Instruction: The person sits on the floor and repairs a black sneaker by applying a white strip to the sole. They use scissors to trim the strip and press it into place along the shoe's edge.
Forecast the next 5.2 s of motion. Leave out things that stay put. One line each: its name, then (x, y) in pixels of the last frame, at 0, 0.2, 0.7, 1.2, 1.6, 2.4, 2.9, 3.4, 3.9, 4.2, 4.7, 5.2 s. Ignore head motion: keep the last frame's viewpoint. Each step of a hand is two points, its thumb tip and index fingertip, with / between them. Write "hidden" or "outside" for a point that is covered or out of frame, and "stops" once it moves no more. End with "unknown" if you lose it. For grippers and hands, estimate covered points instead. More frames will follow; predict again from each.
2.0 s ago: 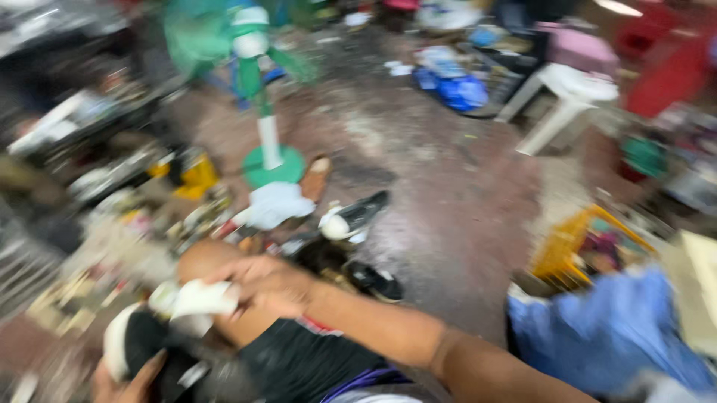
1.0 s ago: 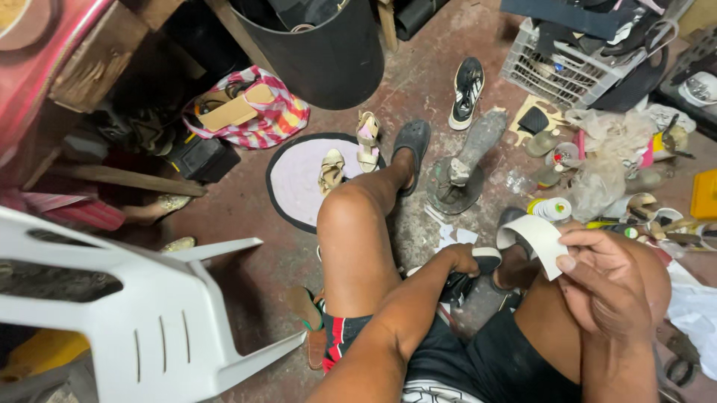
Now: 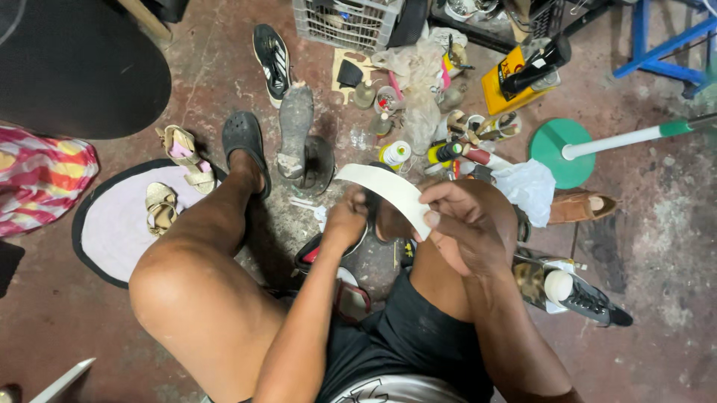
white rubber strip: (387, 188) (395, 186) (349, 138) (339, 140) (357, 163) (350, 172) (350, 174) (353, 175) (355, 175) (354, 176) (358, 176) (369, 170)
left hand: (364, 210)/(360, 191) (353, 219)/(347, 167) (347, 152)/(357, 141) (334, 161)/(334, 129) (345, 170)/(338, 137) (344, 171)/(351, 173) (346, 174)/(359, 169) (351, 177)/(360, 172) (358, 179)/(357, 177) (357, 179)/(356, 179) (363, 191)/(367, 178) (376, 206)/(384, 177)
right hand: (431, 220)/(424, 201) (427, 200)/(415, 180) (379, 153)/(368, 129) (368, 159)/(365, 145) (378, 138)/(355, 147) (365, 155)/(364, 125) (364, 156)/(356, 129) (367, 158)/(365, 134) (368, 156)/(365, 133) (368, 157)/(364, 135) (370, 150)/(368, 130) (385, 147)/(384, 128)

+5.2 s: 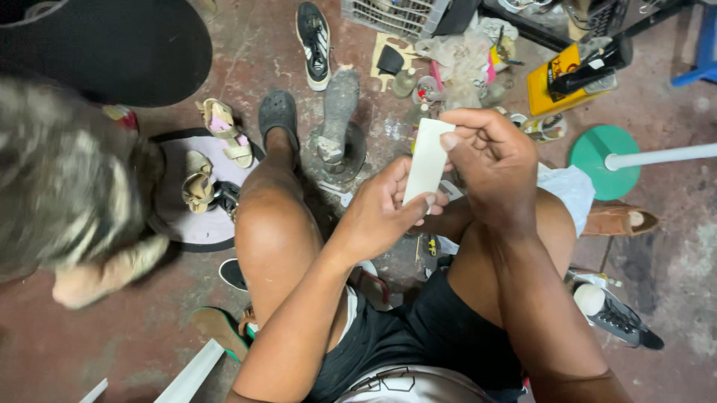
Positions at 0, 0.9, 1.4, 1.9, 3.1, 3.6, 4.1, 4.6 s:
white rubber strip: (427, 162) (426, 165) (413, 163) (407, 167) (404, 177) (399, 181) (397, 175) (386, 166)
left hand: (429, 200)/(439, 171) (433, 199)/(440, 170) (415, 167)/(416, 160) (410, 165)/(406, 152) (403, 166)/(403, 162) (397, 162)/(406, 161) (392, 153)/(402, 154) (377, 149)/(383, 150)
right hand: (448, 140)/(448, 120) (445, 139)/(445, 119) (431, 155)/(433, 126) (423, 160)/(429, 140) (427, 156)/(424, 150) (426, 160)/(421, 155) (421, 159)/(423, 127) (579, 137)/(562, 128)

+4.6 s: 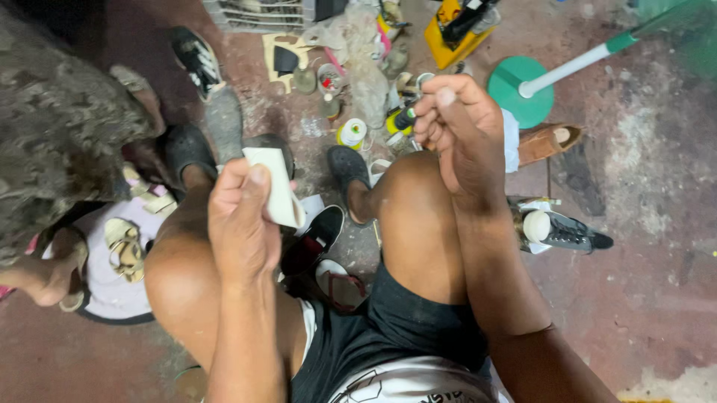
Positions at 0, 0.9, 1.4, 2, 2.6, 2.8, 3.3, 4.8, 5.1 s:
white rubber strip: (274, 186) (158, 253) (162, 259) (251, 206) (298, 211) (333, 227) (365, 260) stops
large metal scissors: hidden (444, 227) (444, 227) (443, 231) (442, 235) (457, 235) (475, 296) (417, 273) (416, 272)
left hand: (257, 172)/(266, 170) (120, 240)/(134, 230) (127, 237)/(142, 239) (241, 194)/(241, 191) (294, 197)/(294, 194) (333, 217)/(332, 215) (373, 252)/(370, 257) stops
right hand: (447, 94)/(432, 89) (463, 209)/(463, 196) (409, 251)/(411, 250) (397, 249)/(406, 243) (435, 247)/(426, 251) (448, 253)/(445, 260) (451, 321)/(470, 292) (445, 329)/(469, 286) (444, 328)/(466, 285)

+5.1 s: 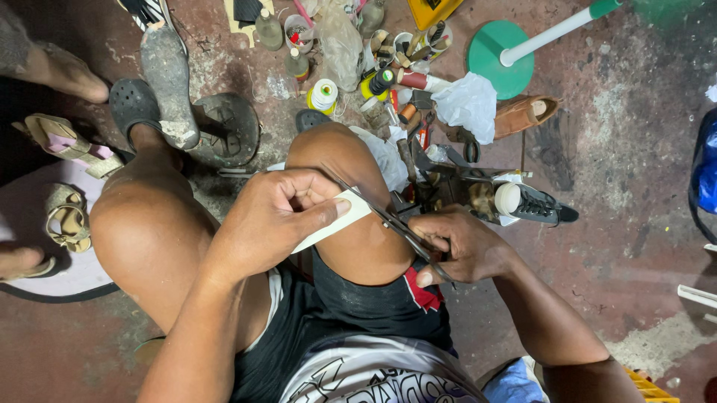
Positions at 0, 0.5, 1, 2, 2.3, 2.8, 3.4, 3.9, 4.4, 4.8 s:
large metal scissors: (388, 221) (390, 222) (392, 220) (390, 218) (392, 218) (395, 212) stops
left hand: (343, 209)/(340, 215) (341, 209)/(337, 215) (342, 213)/(343, 213) (340, 213)/(342, 211) (343, 214)/(342, 211) (344, 212)/(349, 207) (338, 221)/(346, 204) (342, 227)/(338, 209) stops
right hand: (415, 288)/(439, 245) (418, 288)/(438, 248) (415, 286)/(439, 248) (416, 282)/(433, 249) (418, 283)/(442, 244) (422, 275)/(448, 237) (427, 266)/(453, 220) (427, 258)/(449, 214) (427, 256)/(448, 212) (439, 249)/(443, 207)

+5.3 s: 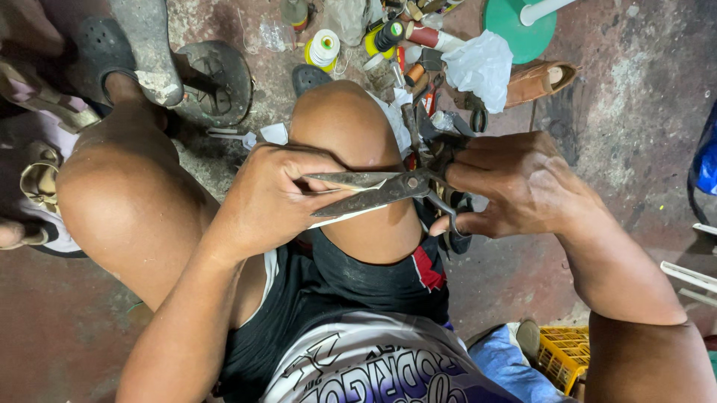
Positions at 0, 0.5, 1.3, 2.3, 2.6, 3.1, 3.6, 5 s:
white rubber strip: (345, 209) (351, 199) (345, 200) (343, 176) (344, 175) (344, 177) (347, 179) (334, 180)
large metal scissors: (408, 184) (468, 104) (393, 91) (408, 78) (412, 77) (411, 79) (408, 83) (448, 130)
left hand: (348, 192)/(347, 180) (351, 191)/(354, 183) (350, 184)/(354, 174) (342, 174)/(348, 152) (346, 175)/(349, 150) (348, 171)/(351, 152) (350, 172)/(349, 159) (326, 166)/(330, 160)
right hand: (446, 232)/(458, 180) (452, 201)/(462, 175) (379, 178)/(384, 178) (383, 168)/(391, 170) (382, 165)/(389, 167) (381, 164)/(387, 169) (380, 168)/(386, 170) (439, 158)/(446, 168)

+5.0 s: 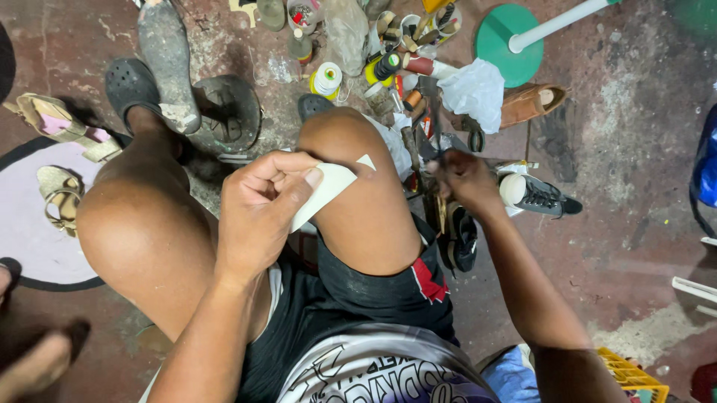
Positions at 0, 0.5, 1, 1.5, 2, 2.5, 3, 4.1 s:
white rubber strip: (323, 191) (243, 164) (230, 157) (261, 172) (337, 169) (379, 104) (356, 110) (362, 183)
black sneaker with white sole: hidden (285, 193) (285, 193) (285, 193) (285, 193) (285, 193) (283, 186) (203, 233)
left hand: (314, 179)/(318, 173) (218, 136)/(238, 135) (171, 135)/(219, 106) (230, 164)/(259, 125) (206, 165)/(238, 151) (314, 172)/(317, 172) (266, 191)/(258, 180) (162, 277)/(146, 234)
right hand: (430, 167)/(438, 176) (390, 199)/(395, 202) (406, 155)/(406, 160) (281, 227)/(277, 186) (353, 175)/(349, 171) (392, 119)/(385, 105) (372, 95)/(362, 91) (363, 219)/(352, 152)

